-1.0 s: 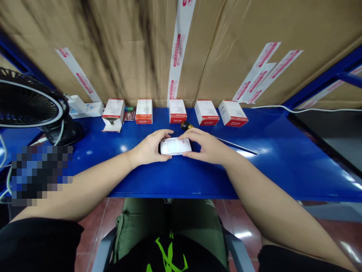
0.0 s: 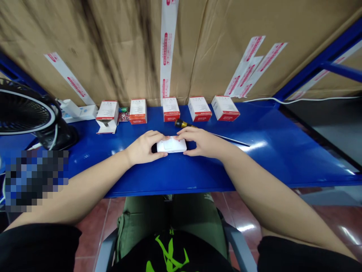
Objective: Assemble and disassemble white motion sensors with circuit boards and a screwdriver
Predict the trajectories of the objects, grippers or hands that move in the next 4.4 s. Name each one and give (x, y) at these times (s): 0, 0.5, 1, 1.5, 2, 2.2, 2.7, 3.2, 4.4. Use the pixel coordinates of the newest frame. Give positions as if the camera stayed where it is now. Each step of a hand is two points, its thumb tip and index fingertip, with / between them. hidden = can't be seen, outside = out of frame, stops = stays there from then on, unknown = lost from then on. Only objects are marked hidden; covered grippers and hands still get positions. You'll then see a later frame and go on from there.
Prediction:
white motion sensor: (171, 144) (172, 144) (172, 144) (172, 144) (163, 130) (132, 108) (106, 104) (110, 103) (105, 105)
red and white cardboard box: (138, 111) (138, 111) (138, 111) (138, 111) (138, 111) (138, 111) (138, 111) (138, 111) (173, 141)
left hand: (167, 155)/(168, 142) (168, 154)/(169, 140) (169, 154)/(169, 141) (167, 152)/(168, 142) (155, 141)/(155, 128) (131, 120)/(124, 109) (113, 113)/(100, 106) (122, 113)/(110, 100) (146, 151)/(156, 140)
right hand: (183, 153)/(173, 144) (183, 152)/(171, 142) (183, 152)/(171, 141) (183, 151)/(173, 142) (184, 145)/(175, 129) (187, 138)/(181, 127) (188, 139)/(186, 134) (188, 138)/(187, 134) (179, 153)/(183, 144)

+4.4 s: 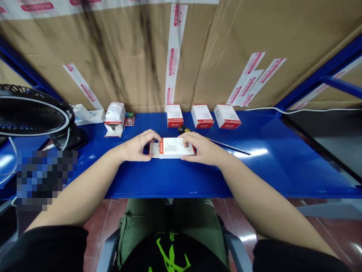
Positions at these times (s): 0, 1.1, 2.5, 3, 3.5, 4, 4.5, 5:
red and white cardboard box: (176, 147) (174, 141) (178, 148) (185, 149) (185, 149) (185, 149) (195, 156) (211, 149)
white motion sensor: hidden hidden hidden (190, 116) (163, 112) (147, 122) (155, 144) (167, 162)
clear plastic bag: hidden hidden hidden (183, 118) (185, 93) (196, 121) (206, 156) (221, 148)
left hand: (151, 155)/(160, 145) (161, 145)/(149, 137) unknown
right hand: (181, 158)/(186, 150) (177, 151)/(182, 147) (167, 160)/(173, 131) (196, 115)/(195, 116) (193, 79)/(191, 92) (182, 133)/(187, 122) (197, 167)/(186, 149) (210, 159)/(203, 139)

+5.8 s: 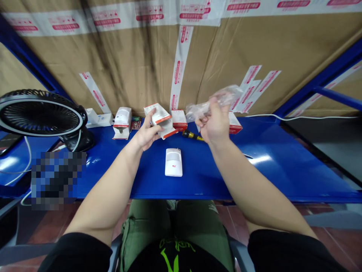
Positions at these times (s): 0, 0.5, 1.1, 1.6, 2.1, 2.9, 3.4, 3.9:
red and white cardboard box: (159, 119) (162, 110) (162, 114) (162, 115) (170, 121) (161, 122) (157, 122) (149, 121)
clear plastic bag: (215, 103) (177, 129) hidden hidden hidden hidden hidden hidden
left hand: (164, 130)/(156, 108) (173, 133)/(163, 104) (174, 133)/(163, 111) (175, 132)/(162, 111) (178, 134)/(171, 122) (154, 127)/(156, 117) (161, 128)/(161, 124) (152, 129)/(152, 123)
right hand: (207, 98)/(204, 99) (177, 130)/(176, 133) (165, 143)/(163, 131) (166, 143)/(162, 128) (165, 148)/(159, 136) (178, 142)/(175, 142) (176, 145)/(172, 144) (176, 146)/(172, 145)

